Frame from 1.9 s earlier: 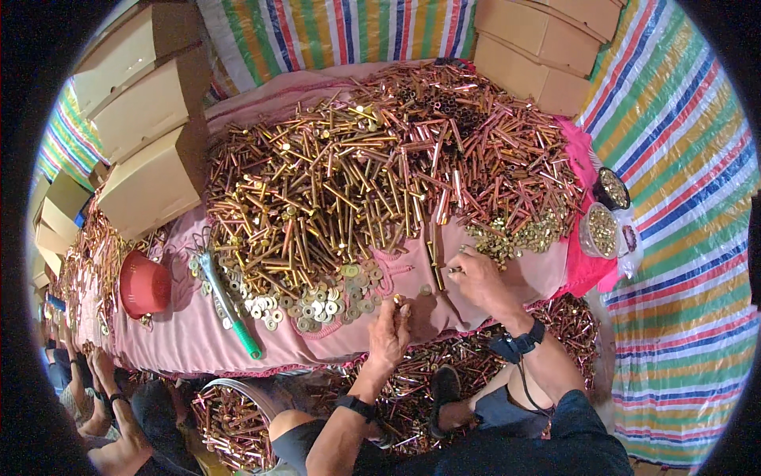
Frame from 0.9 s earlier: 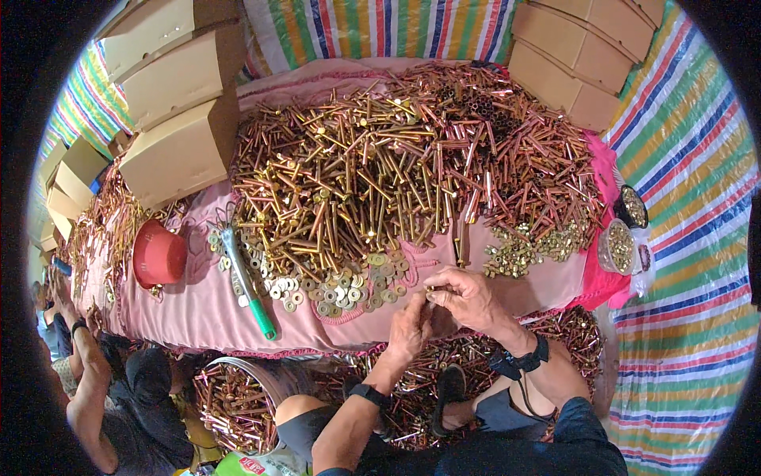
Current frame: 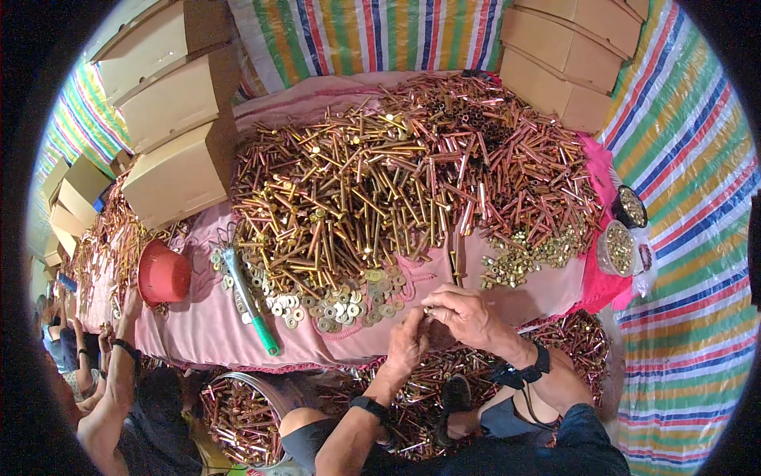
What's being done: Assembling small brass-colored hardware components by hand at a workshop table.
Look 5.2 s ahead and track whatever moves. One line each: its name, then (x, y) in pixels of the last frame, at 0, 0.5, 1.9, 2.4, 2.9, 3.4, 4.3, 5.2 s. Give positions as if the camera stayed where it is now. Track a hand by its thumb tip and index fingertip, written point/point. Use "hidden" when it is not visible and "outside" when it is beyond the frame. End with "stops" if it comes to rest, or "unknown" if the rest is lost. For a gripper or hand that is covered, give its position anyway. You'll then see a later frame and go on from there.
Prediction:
flat metal washer: hidden hidden hidden hidden hidden hidden (447, 297) (429, 301)
right hand: (431, 313)/(427, 303) (433, 314)/(430, 305) (425, 318)/(431, 308) (424, 315)/(431, 307) (417, 323)/(428, 302) (425, 322)/(432, 310) (446, 291)/(452, 292) (432, 293)/(437, 297)

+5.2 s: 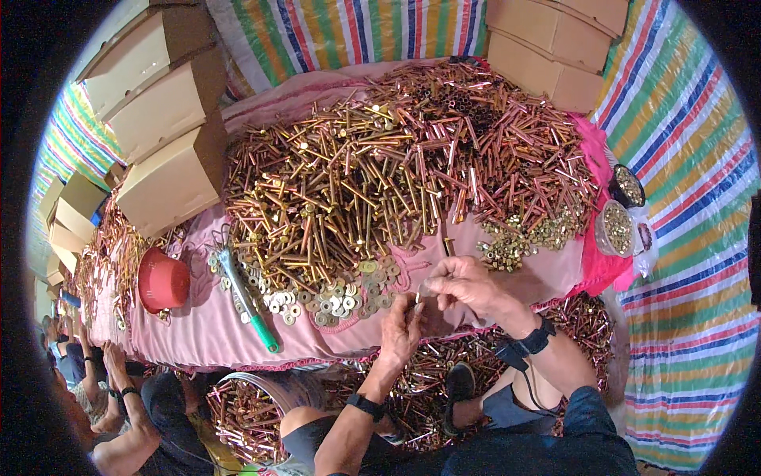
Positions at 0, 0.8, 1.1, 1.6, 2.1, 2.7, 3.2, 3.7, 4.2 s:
long brass bolt: (416, 302) (395, 301) (393, 301) (401, 307) (403, 304) (399, 302) (397, 300) (406, 300) (407, 300)
copper-colored sleeve tube: hidden hidden hidden hidden (414, 274) (400, 298) (397, 297) (408, 296) hidden
small brass nut: hidden hidden hidden hidden hidden hidden hidden (444, 257) (407, 293)
left hand: (420, 306)/(415, 299) (402, 302)/(395, 297) (401, 304)/(391, 289) (406, 306)/(403, 297) (406, 302)/(407, 293) (407, 305)/(403, 290) (405, 301)/(398, 289) (412, 302)/(409, 290) (403, 317)/(405, 288)
right hand: (427, 281)/(433, 285) (480, 248)/(482, 244) (473, 234)/(472, 225) (459, 222)/(454, 214) (417, 271)/(418, 245) (441, 266)/(440, 257) (483, 251)/(489, 249) (448, 258)/(438, 252) (415, 295)/(406, 284)

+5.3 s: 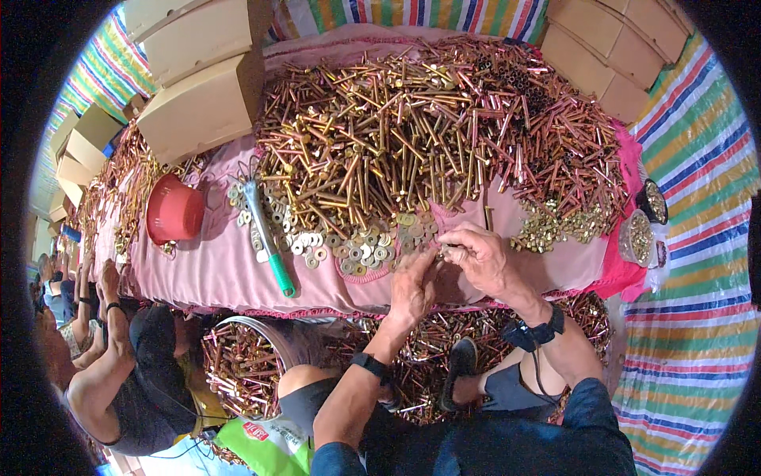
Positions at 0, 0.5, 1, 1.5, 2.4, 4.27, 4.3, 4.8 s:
left hand: (433, 268)/(438, 248) (428, 276)/(435, 250) (432, 275)/(438, 258) (429, 275)/(435, 253) (426, 280)/(434, 258) (441, 282)/(436, 273) (438, 278)/(432, 270) (363, 220)/(361, 205)
right hand: (451, 250)/(444, 239) (443, 256)/(446, 245) (440, 256)/(459, 251) (445, 260)/(453, 250) (444, 259)/(460, 252) (466, 251)/(487, 260) (474, 245)/(493, 254) (455, 236)/(458, 232)

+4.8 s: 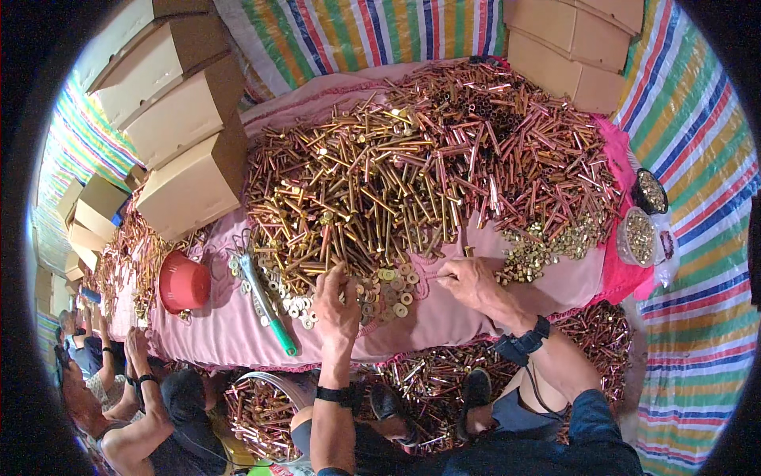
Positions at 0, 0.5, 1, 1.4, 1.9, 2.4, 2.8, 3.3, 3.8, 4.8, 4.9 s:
long brass bolt: hidden (350, 281) (396, 307) (391, 308) (404, 314) (413, 310) (416, 313) (416, 310) (420, 312) (412, 306) (410, 307)
copper-colored sleeve tube: hidden hidden hidden hidden hidden (477, 222) (426, 287) (426, 302) (434, 301) (426, 296) (427, 292)
left hand: (348, 280)/(343, 267) (351, 280)/(343, 277) (407, 321)/(406, 302) (399, 308)/(393, 289) (413, 317)/(413, 309) (418, 316)/(415, 313) (421, 318)/(417, 316) (419, 317)/(415, 305) (419, 318)/(418, 307) (415, 317)/(407, 301) (409, 316)/(403, 303)
right hand: (440, 281)/(443, 276) (418, 280)/(413, 266) (410, 294)/(418, 305) (464, 235)/(466, 235) (490, 232)/(477, 217) (471, 229)/(473, 221) (428, 282)/(430, 263) (427, 309)/(428, 294) (427, 306)/(425, 295) (428, 301)/(436, 295) (425, 300)/(432, 294)

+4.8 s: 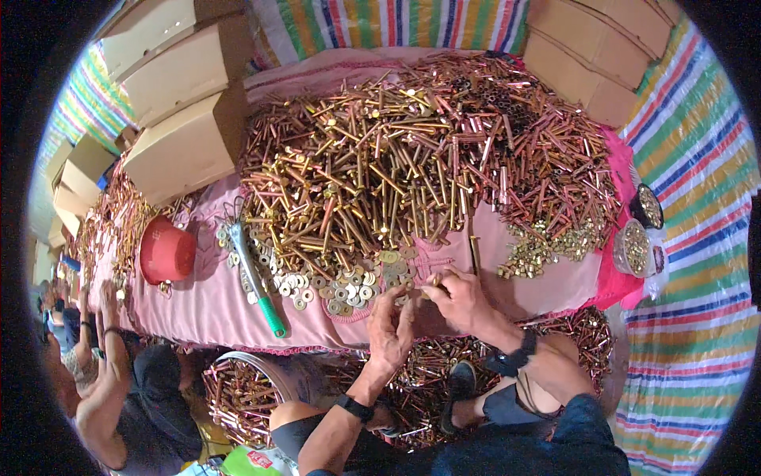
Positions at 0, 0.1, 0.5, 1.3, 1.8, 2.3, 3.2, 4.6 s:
long brass bolt: (410, 294) (408, 294) (403, 295) (416, 294) (425, 288) (428, 287) (421, 292) (416, 281)
small brass nut: hidden hidden hidden hidden (456, 269) (433, 282) hidden hidden
left hand: (413, 306)/(405, 289) (407, 304)/(401, 290) (407, 302)/(402, 288) (424, 293)/(424, 285) (427, 294)/(427, 281) (428, 302)/(430, 284) (427, 309)/(432, 292) (426, 285)/(413, 291)
right hand: (429, 290)/(436, 284) (424, 289)/(432, 282) (432, 287)/(436, 283) (498, 275)/(505, 274) (457, 275)/(450, 263) (437, 288)/(430, 274) (431, 297)/(429, 281) (487, 278)/(487, 271)

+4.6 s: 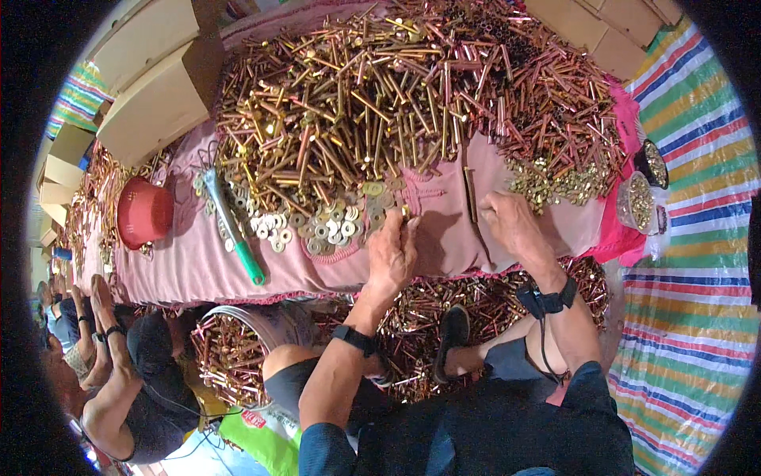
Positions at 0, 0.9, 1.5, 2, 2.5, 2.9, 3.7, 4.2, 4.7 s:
long brass bolt: (404, 215) (405, 218) (414, 223) (417, 226) (416, 222) (415, 223) (410, 226) (412, 225) (403, 219)
small brass nut: hidden (502, 210) (432, 214) (413, 222) (414, 218) (416, 219) (416, 219) (416, 220) (404, 214)
left hand: (416, 220)/(402, 227) (414, 223)/(402, 229) (417, 230)/(411, 229) (414, 239)/(412, 227) (412, 242)/(413, 225) (412, 243)/(412, 228) (412, 244)/(412, 231) (409, 243)/(412, 230) (409, 231)/(401, 231)
right hand: (484, 214)/(483, 207) (501, 217)/(503, 205) (438, 223)/(425, 208) (423, 226)/(414, 209) (417, 227)/(418, 210) (420, 226)/(420, 212) (414, 232)/(418, 214) (409, 230)/(424, 217) (418, 229)/(444, 230)

